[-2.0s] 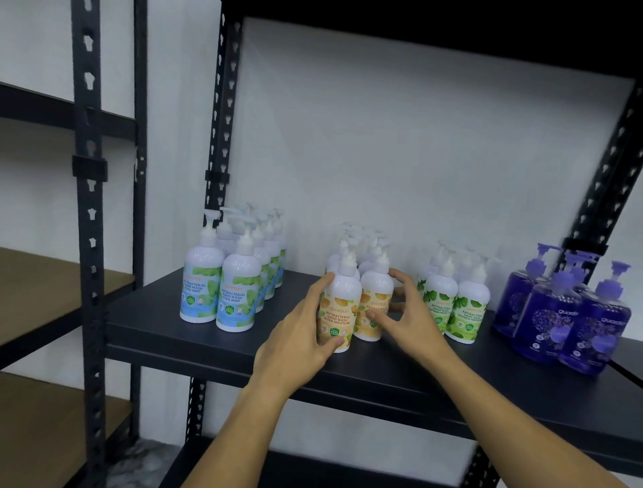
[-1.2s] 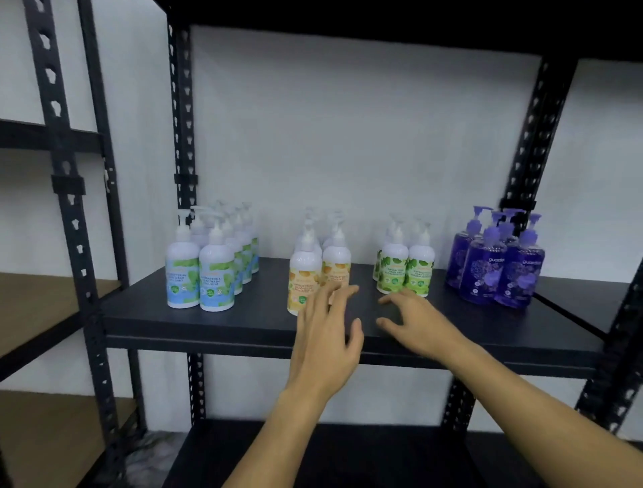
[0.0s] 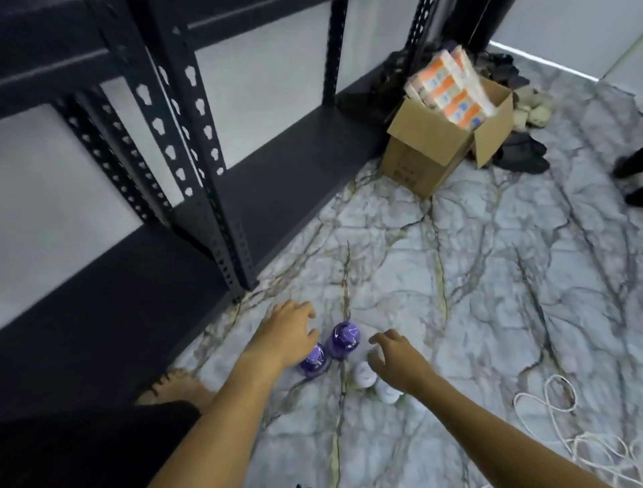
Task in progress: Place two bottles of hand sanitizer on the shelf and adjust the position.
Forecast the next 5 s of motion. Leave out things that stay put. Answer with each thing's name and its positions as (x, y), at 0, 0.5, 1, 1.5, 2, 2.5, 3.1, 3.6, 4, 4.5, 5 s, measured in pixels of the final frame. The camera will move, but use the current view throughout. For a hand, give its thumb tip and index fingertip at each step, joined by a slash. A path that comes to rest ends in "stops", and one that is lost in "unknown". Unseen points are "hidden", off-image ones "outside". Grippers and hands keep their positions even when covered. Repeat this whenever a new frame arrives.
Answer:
white pump bottle with orange label: (364, 374) (364, 374) (365, 367) (367, 371) (358, 327) (266, 255) hidden hidden hidden hidden hidden
white pump bottle with green label: (387, 392) (387, 392) (383, 391) (381, 381) (373, 349) (332, 238) outside hidden hidden hidden hidden
left hand: (316, 326)/(315, 311) (348, 357)/(354, 345) (374, 390)/(380, 367) (366, 369)/(376, 354) (364, 320)/(367, 313) (272, 199)/(261, 184) unknown
right hand: (370, 359)/(371, 340) (381, 388)/(386, 371) (388, 394)/(385, 378) (389, 373)/(385, 360) (380, 320)/(375, 303) (324, 185)/(295, 140) unknown

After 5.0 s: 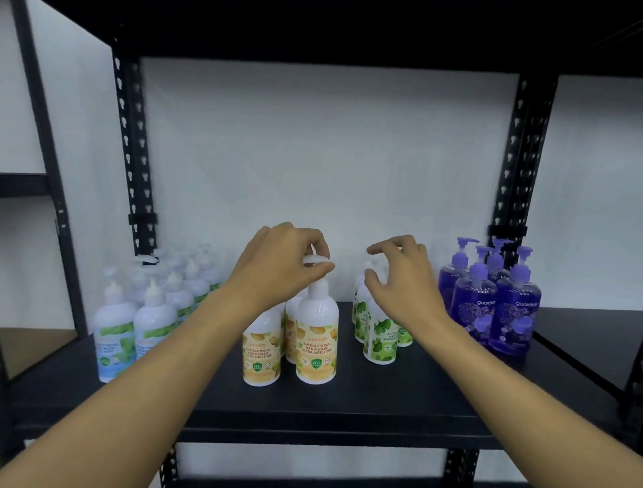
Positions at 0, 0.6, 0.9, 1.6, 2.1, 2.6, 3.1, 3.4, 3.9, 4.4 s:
white pump bottle with orange label: (316, 335) (304, 339) (303, 343) (304, 345) (302, 344) stops
left hand: (331, 259)/(325, 256) (318, 269)/(313, 262) (314, 275)/(309, 266) (249, 369)/(234, 334) (256, 384)/(238, 353) (255, 384)/(236, 354) (235, 367)/(234, 346) (358, 366)/(359, 346) (406, 335)/(371, 294) (387, 332)/(371, 296)
right hand: (371, 269)/(371, 248) (325, 363)/(327, 331) (331, 367)/(328, 344) (303, 362)/(329, 312) (291, 358)/(309, 311) (288, 357)/(309, 308) (352, 349)/(358, 319) (408, 347)/(414, 320) (414, 361)/(415, 339) (411, 362)/(416, 339)

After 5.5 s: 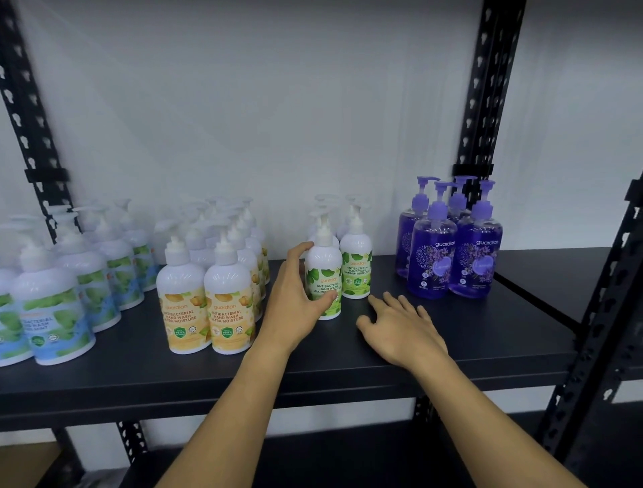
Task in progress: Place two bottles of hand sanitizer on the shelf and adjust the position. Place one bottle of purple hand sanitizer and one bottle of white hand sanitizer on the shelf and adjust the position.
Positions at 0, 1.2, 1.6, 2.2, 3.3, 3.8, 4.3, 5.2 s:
left hand: (336, 294)/(313, 244) (337, 291)/(306, 241) (375, 343)/(367, 311) outside outside outside outside outside
right hand: (363, 314)/(371, 291) (363, 316)/(372, 294) (404, 342)/(403, 314) outside outside outside outside outside

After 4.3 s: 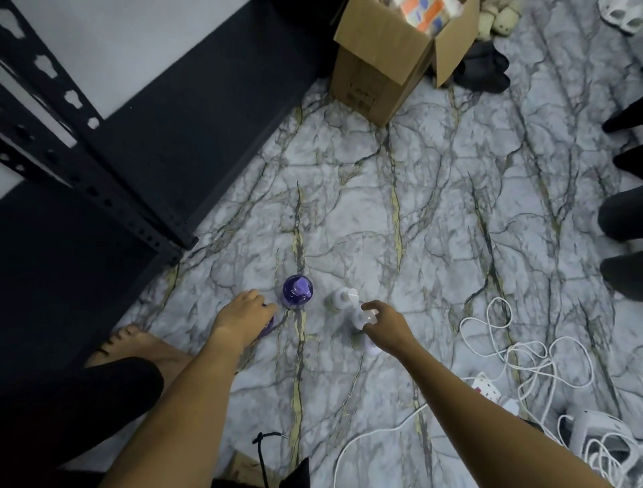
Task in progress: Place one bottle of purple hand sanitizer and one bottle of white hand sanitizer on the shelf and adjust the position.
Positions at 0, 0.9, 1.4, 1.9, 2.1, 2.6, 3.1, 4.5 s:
white pump bottle with green label: (363, 319) (244, 316) hidden hidden hidden hidden hidden hidden
purple pump bottle: (265, 324) (172, 322) hidden hidden hidden hidden hidden hidden
left hand: (252, 322)/(268, 306) (155, 301)/(161, 292) unknown
right hand: (364, 324)/(361, 309) (233, 260)/(228, 247) unknown

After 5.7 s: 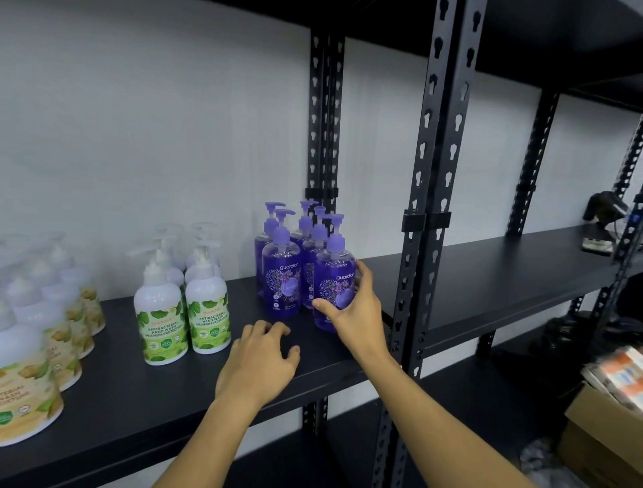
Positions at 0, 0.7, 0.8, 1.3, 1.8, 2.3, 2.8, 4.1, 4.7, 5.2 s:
white pump bottle with green label: (208, 310) (208, 310) (208, 310) (185, 316) (185, 319) (180, 320) (186, 306) stops
left hand: (297, 339)/(290, 321) (269, 344)/(275, 329) (229, 348)/(240, 338) (159, 378)/(147, 357) (161, 384)/(150, 363) (155, 388)/(147, 365) (159, 385)/(169, 367) outside outside outside
right hand: (312, 302)/(350, 259) (312, 306)/(353, 262) (294, 310)/(329, 262) (199, 335)/(219, 283) (199, 337)/(222, 286) (196, 340)/(220, 287) (234, 343)/(248, 304) outside outside outside

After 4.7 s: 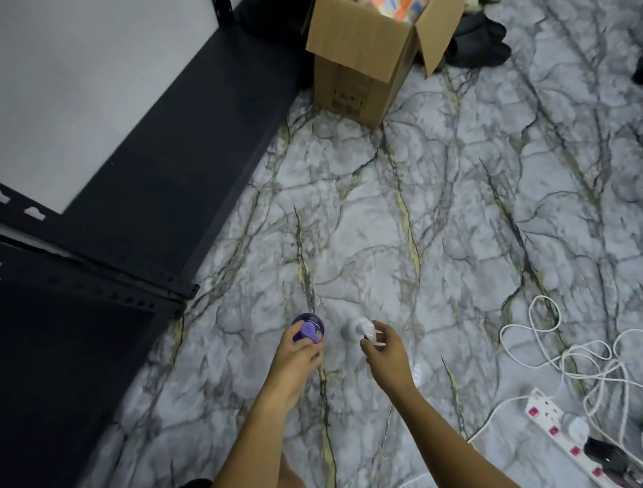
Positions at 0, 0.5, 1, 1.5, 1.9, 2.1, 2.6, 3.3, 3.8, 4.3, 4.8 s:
purple pump bottle: (308, 328) (278, 338) (46, 360) hidden hidden hidden hidden hidden hidden hidden hidden
white pump bottle with green label: (360, 330) (351, 334) (149, 265) hidden hidden hidden hidden hidden hidden hidden hidden
left hand: (322, 347)/(306, 324) (269, 350)/(273, 327) outside unknown
right hand: (365, 341)/(370, 325) (353, 319)/(352, 307) (115, 236)/(103, 199) unknown

